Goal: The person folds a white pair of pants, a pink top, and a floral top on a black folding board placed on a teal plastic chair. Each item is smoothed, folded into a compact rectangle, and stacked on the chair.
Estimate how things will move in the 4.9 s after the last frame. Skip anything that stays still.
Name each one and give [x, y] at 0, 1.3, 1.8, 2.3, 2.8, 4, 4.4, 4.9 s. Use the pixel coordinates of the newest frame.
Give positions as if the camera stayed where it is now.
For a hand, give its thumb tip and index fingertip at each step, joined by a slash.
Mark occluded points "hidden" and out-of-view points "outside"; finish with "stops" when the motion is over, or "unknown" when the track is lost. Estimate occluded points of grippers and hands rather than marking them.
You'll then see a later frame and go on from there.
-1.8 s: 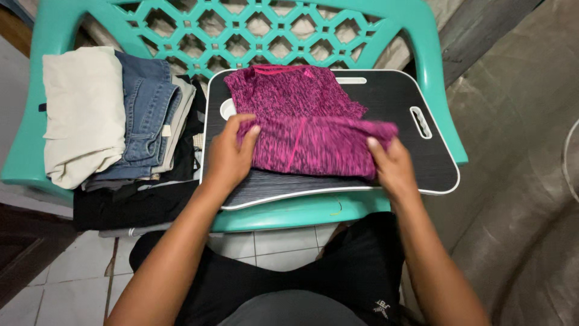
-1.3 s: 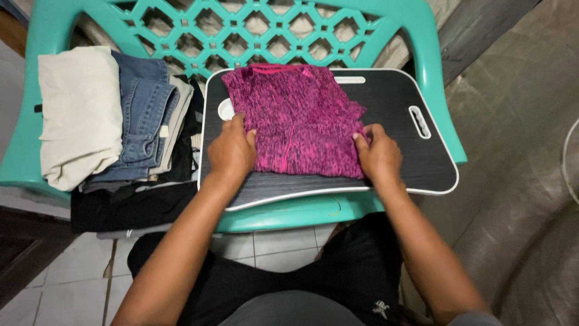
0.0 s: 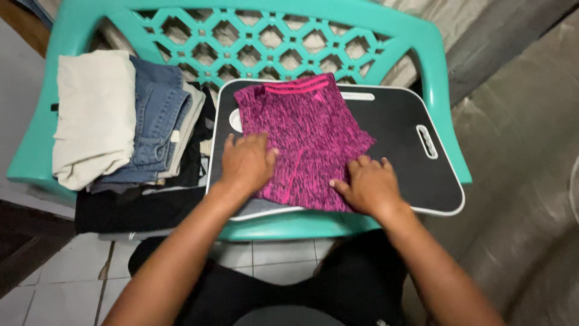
pink heathered garment: [303, 145] [310, 156] [311, 164] [327, 161] [307, 163] [303, 169] [305, 149] [302, 142]
left hand: [275, 152]/[264, 134] [252, 113]/[257, 107] [249, 142]/[253, 138] [287, 140]/[276, 116] [282, 139]/[268, 118] [251, 209]/[257, 184] [250, 147]/[240, 132] [275, 130]/[270, 111]
right hand: [332, 180]/[353, 163] [359, 125]/[355, 117] [363, 166]/[346, 155] [280, 134]/[295, 116] [317, 133]/[339, 114] [369, 214]/[355, 197] [365, 136]/[369, 124] [321, 113]/[325, 102]

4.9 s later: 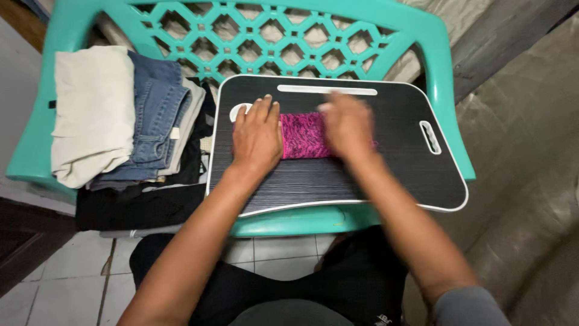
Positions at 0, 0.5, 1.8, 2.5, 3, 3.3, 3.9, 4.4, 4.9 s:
pink heathered garment: [305, 136] [301, 136] [314, 170] [320, 173] [173, 86] [87, 98] [96, 90] hidden hidden
left hand: [278, 124]/[272, 105] [279, 133]/[268, 115] [285, 178]/[269, 176] [321, 153]/[325, 159] [146, 47]/[165, 48] [76, 95]/[75, 110] [136, 117]/[107, 96] [333, 187]/[320, 156] [335, 184]/[323, 154]
right hand: [325, 106]/[328, 95] [313, 132]/[329, 113] [356, 148]/[368, 132] [354, 145]/[359, 128] [330, 152]/[347, 133] [327, 164]/[338, 142] [326, 172]/[334, 149] [391, 259]/[388, 236] outside

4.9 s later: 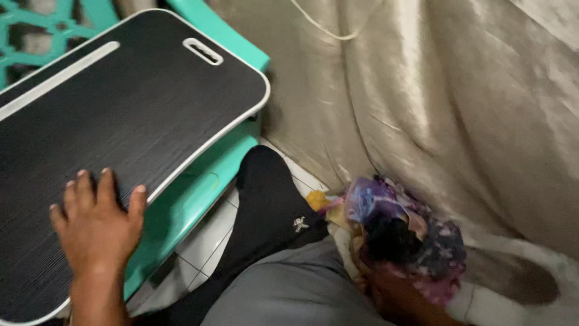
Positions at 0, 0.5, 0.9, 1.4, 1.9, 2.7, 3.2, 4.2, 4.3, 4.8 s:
navy and pink floral garment: [416, 240] [416, 240] [409, 237] [415, 242] [409, 188] [183, 189] [14, 286] [55, 281] [60, 242] [44, 213]
left hand: [139, 188]/[103, 172] [137, 186]/[100, 172] [132, 191]/[97, 180] [132, 191]/[96, 181] [310, 201]/[297, 164] [104, 154]/[121, 146] outside outside outside outside
right hand: [390, 304]/[393, 293] [381, 313]/[385, 292] [404, 261]/[430, 241] [452, 227]/[460, 228] [443, 166]/[432, 173] [304, 239]/[300, 222] [224, 250]/[210, 228] [104, 188]/[78, 172] [133, 99]/[87, 75] [33, 28]/[5, 20]

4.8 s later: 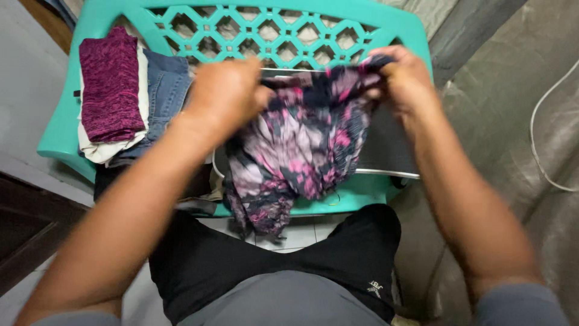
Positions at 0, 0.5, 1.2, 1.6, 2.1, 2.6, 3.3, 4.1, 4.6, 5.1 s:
navy and pink floral garment: [294, 145] [296, 157] [301, 177] [290, 182] [292, 177] [295, 173] [299, 175] [292, 179] [294, 176] [298, 174]
left hand: [269, 93]/[251, 78] [297, 80]/[304, 85] [310, 145]/[311, 141] [306, 134]/[306, 135] [298, 127]/[304, 120] [293, 125]/[305, 118] [294, 172]/[291, 166] [294, 138]/[305, 129] [299, 137]/[307, 136] [298, 140]/[306, 141]
right hand: [380, 64]/[372, 53] [333, 107]/[340, 105] [356, 127]/[351, 108] [318, 156]/[322, 139] [321, 161]/[319, 142] [316, 160]/[310, 140] [341, 130]/[335, 107] [321, 165]/[322, 144] [321, 152]/[324, 133] [332, 146]/[327, 124]

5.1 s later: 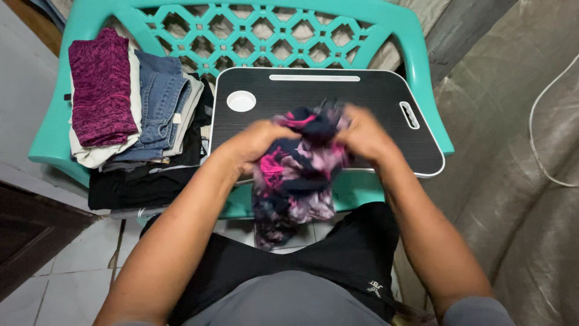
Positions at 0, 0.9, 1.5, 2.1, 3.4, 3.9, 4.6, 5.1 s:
navy and pink floral garment: [297, 170] [283, 162] [290, 156] [307, 159] [291, 145] [293, 158] [309, 155] [289, 159]
left hand: [296, 136]/[303, 136] [274, 97]/[283, 96] [286, 110]/[283, 109] [304, 148]/[310, 149] [279, 89]/[285, 86] [283, 104]/[300, 101] [294, 147]/[295, 166] [291, 120]/[305, 118]
right hand: [331, 140]/[325, 118] [315, 144]/[313, 123] [337, 105]/[326, 85] [346, 77]/[339, 65] [321, 142]/[310, 118] [314, 146]/[309, 121] [354, 94]/[342, 88] [349, 106]/[342, 118]

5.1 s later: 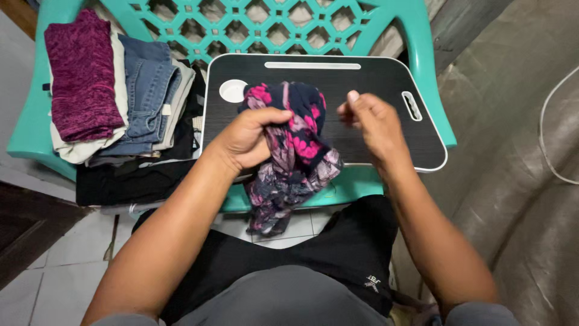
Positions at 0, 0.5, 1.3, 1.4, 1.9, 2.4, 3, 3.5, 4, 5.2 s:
navy and pink floral garment: [288, 154] [290, 155] [283, 152] [277, 148] [290, 126] [285, 129] [292, 146] [291, 150] [285, 136] [300, 149]
left hand: [289, 113]/[305, 111] [294, 123]/[303, 120] [274, 98]/[275, 84] [264, 91]/[265, 80] [237, 80]/[241, 81] [220, 84]/[224, 76] [281, 125]/[283, 112] [266, 126]/[268, 115] [239, 102]/[238, 88] [249, 137]/[248, 129]
right hand: [349, 97]/[342, 110] [337, 108]/[329, 105] [341, 120]/[342, 96] [333, 149]/[336, 133] [412, 70]/[410, 65] [452, 83]/[449, 75] [310, 138]/[324, 110] [375, 91]/[377, 94] [381, 99]/[381, 100] [368, 65]/[362, 85]

